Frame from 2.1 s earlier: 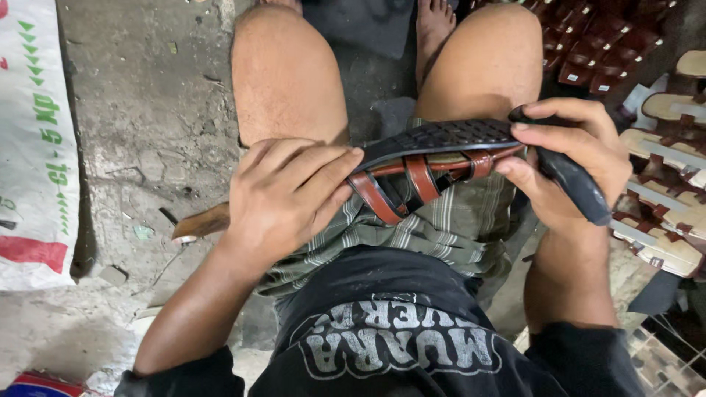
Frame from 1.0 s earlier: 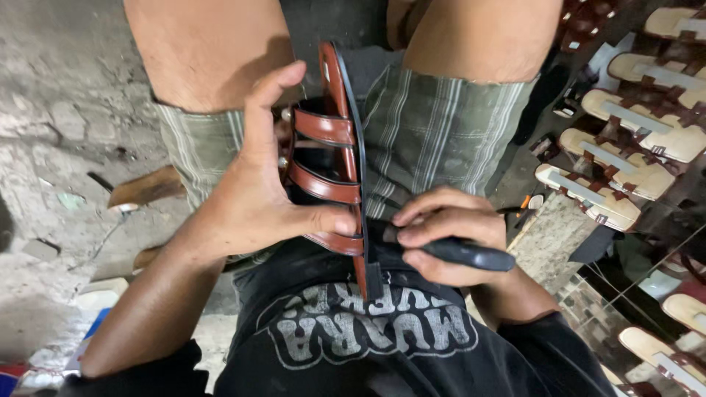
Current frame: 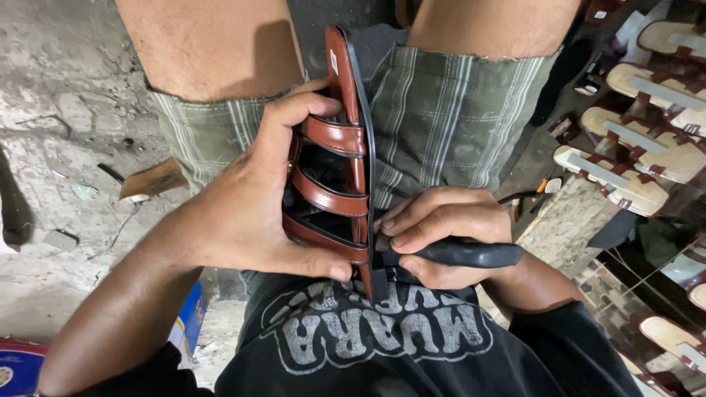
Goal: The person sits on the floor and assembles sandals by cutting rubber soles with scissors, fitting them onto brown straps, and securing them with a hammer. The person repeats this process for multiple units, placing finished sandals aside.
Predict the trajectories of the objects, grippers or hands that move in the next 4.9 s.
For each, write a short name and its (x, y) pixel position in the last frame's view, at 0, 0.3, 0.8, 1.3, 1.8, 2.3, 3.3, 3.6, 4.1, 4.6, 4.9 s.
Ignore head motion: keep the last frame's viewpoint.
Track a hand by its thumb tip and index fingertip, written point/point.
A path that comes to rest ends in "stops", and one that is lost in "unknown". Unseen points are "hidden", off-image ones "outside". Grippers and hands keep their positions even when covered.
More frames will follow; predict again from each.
brown strapped sandal: (344, 171) (346, 166) (337, 169) (347, 168) (329, 195) (348, 196) (365, 160) (365, 170) (371, 173) (373, 174) (378, 177)
black-handled hammer: (452, 254) (451, 256) (458, 243) (497, 231) (465, 253) (500, 260) (534, 223) (503, 211) (508, 211) (502, 209) (522, 222)
left hand: (345, 271)/(321, 100) (361, 253)/(320, 105) (353, 232)/(308, 110) (366, 224)/(320, 105) (359, 260)/(277, 25) (377, 261)/(321, 43) (395, 226)/(372, 7) (389, 208)/(370, 73) (395, 217)/(387, 81) (395, 204)/(388, 84) (404, 212)/(408, 101)
right hand: (400, 255)/(403, 241) (394, 254)/(396, 241) (407, 248)/(408, 231) (423, 255)/(411, 234) (411, 255)/(415, 237) (421, 259)/(422, 246) (448, 232)/(452, 210) (440, 212)/(443, 193) (447, 218)/(447, 203) (441, 210)/(442, 194) (450, 221)/(452, 206)

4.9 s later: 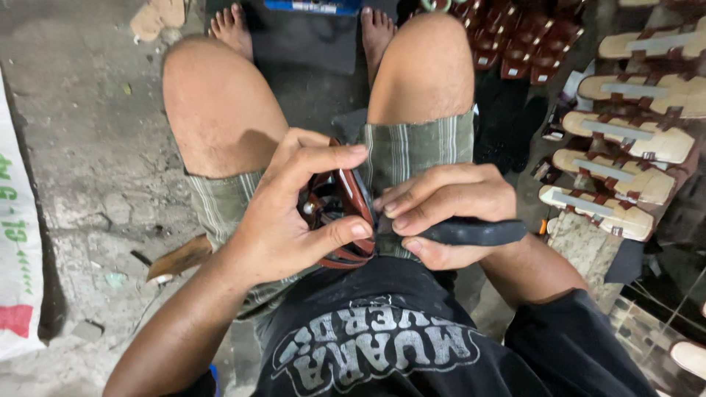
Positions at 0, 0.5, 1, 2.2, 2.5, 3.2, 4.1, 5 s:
brown strapped sandal: (344, 210) (341, 217) (356, 208) (327, 208) (326, 207) (345, 215) (341, 199) (349, 207)
black-handled hammer: (458, 230) (462, 226) (500, 240) (444, 272) (444, 272) (437, 260) (443, 288) (448, 272)
left hand: (370, 236)/(355, 155) (365, 228)/(358, 171) (388, 256)/(403, 134) (376, 292)/(384, 268) (373, 295)/(372, 278) (370, 296)/(383, 227) (354, 227)/(291, 131) (372, 294)/(371, 186)
right hand: (406, 238)/(405, 225) (404, 240)/(402, 226) (436, 258)/(433, 240) (408, 292)/(404, 280) (409, 297)/(405, 282) (404, 286)/(396, 274) (394, 281)/(407, 255) (402, 287)/(402, 275)

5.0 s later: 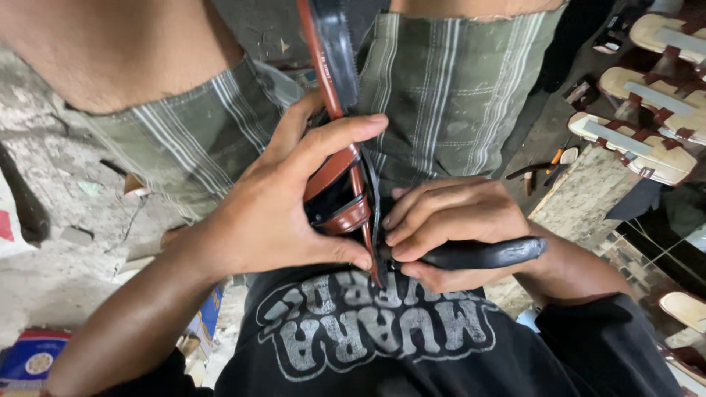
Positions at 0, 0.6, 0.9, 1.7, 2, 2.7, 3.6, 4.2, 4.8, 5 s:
brown strapped sandal: (344, 160) (345, 153) (325, 182) (322, 198) (316, 190) (327, 189) (339, 185) (414, 93) (379, 125) (383, 125)
black-handled hammer: (469, 255) (463, 238) (471, 235) (476, 233) (467, 225) (492, 182) (507, 216) (476, 185) stops
left hand: (368, 273)/(379, 133) (370, 265)/(390, 182) (338, 250)/(285, 72) (366, 249)/(349, 117) (361, 241)/(341, 118) (348, 206)/(336, 93) (395, 222)/(398, 76) (433, 78)/outside (401, 112)/(414, 68) (400, 102)/(413, 65)
right hand: (406, 265)/(408, 252) (407, 259)/(409, 244) (426, 263)/(426, 248) (409, 263)/(409, 246) (407, 252)/(410, 238) (425, 221)/(427, 204) (442, 224)/(433, 196) (571, 123)/(563, 88) (478, 121)/(476, 122) (481, 117)/(467, 127)

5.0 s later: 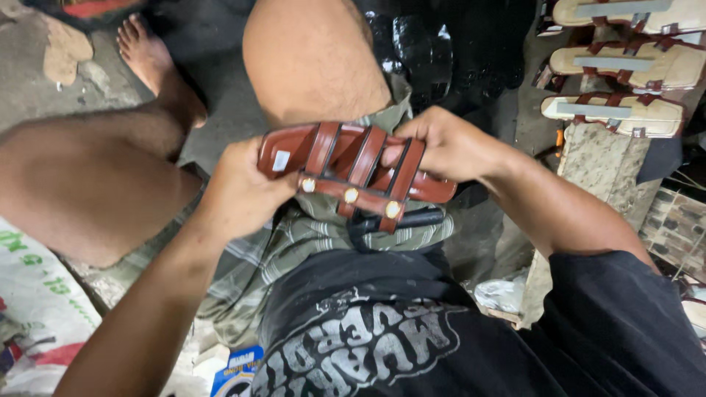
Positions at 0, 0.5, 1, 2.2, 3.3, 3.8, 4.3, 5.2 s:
brown strapped sandal: (353, 171) (309, 98) (259, 81) (110, 192) outside outside outside outside
left hand: (309, 175)/(311, 143) (140, 128)/(267, 73) (36, 176)/(137, 118) (170, 200)/(164, 208) (90, 193)/(27, 197) (234, 85)/outside outside outside
right hand: (387, 158)/(386, 167) (330, 196)/(313, 164) (270, 261)/(252, 240) (247, 160)/(250, 151) (134, 184)/(115, 141) outside unknown

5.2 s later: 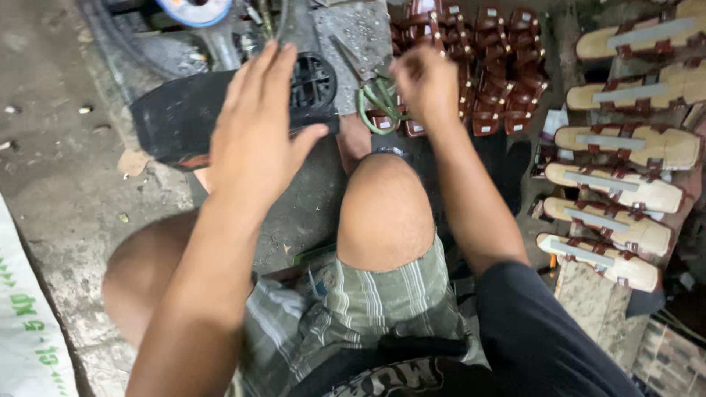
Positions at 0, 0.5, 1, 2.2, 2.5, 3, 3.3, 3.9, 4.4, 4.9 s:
green-handled scissors: (373, 90) (384, 90) (411, 373) outside outside outside outside outside (361, 341) (364, 392)
black rubber sole: (221, 110) (50, 123) (273, 350) outside outside (266, 388) outside outside (243, 245) (235, 353)
left hand: (319, 130)/(287, 51) (17, 228)/outside outside outside outside outside outside outside outside outside
right hand: (401, 66)/(411, 58) (388, 111)/(399, 86) outside/(398, 359) outside outside outside outside outside (317, 392)/(329, 357) outside/(340, 391)

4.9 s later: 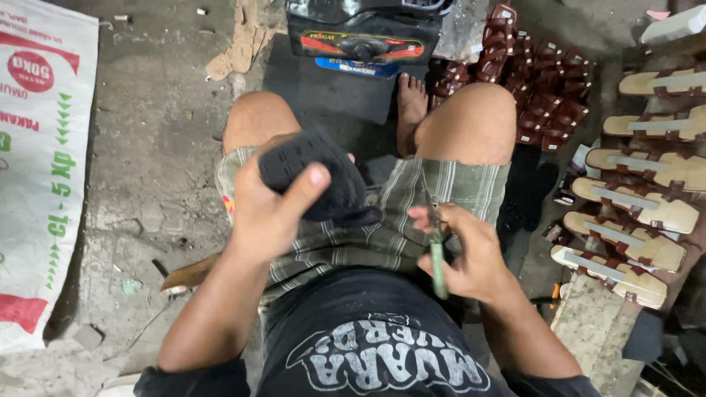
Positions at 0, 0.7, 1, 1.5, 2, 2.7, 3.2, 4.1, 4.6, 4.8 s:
green-handled scissors: (436, 245) (425, 252) (464, 241) (452, 269) (509, 233) (448, 41) (451, 39) (460, 32) stops
black rubber sole: (320, 182) (356, 237) (346, 237) (261, 213) (374, 254) (311, 131) outside outside outside outside
left hand: (322, 170)/(325, 149) (368, 245)/(372, 220) (362, 246)/(364, 226) (389, 282)/(386, 257) (377, 258)/(376, 238) (242, 86)/(261, 68) outside outside outside outside
right hand: (415, 257)/(427, 216) (409, 278)/(428, 229) (442, 267)/(459, 227) (451, 287)/(472, 240) (490, 221)/(501, 216) (444, 56)/(459, 46) (411, 48)/outside outside outside outside

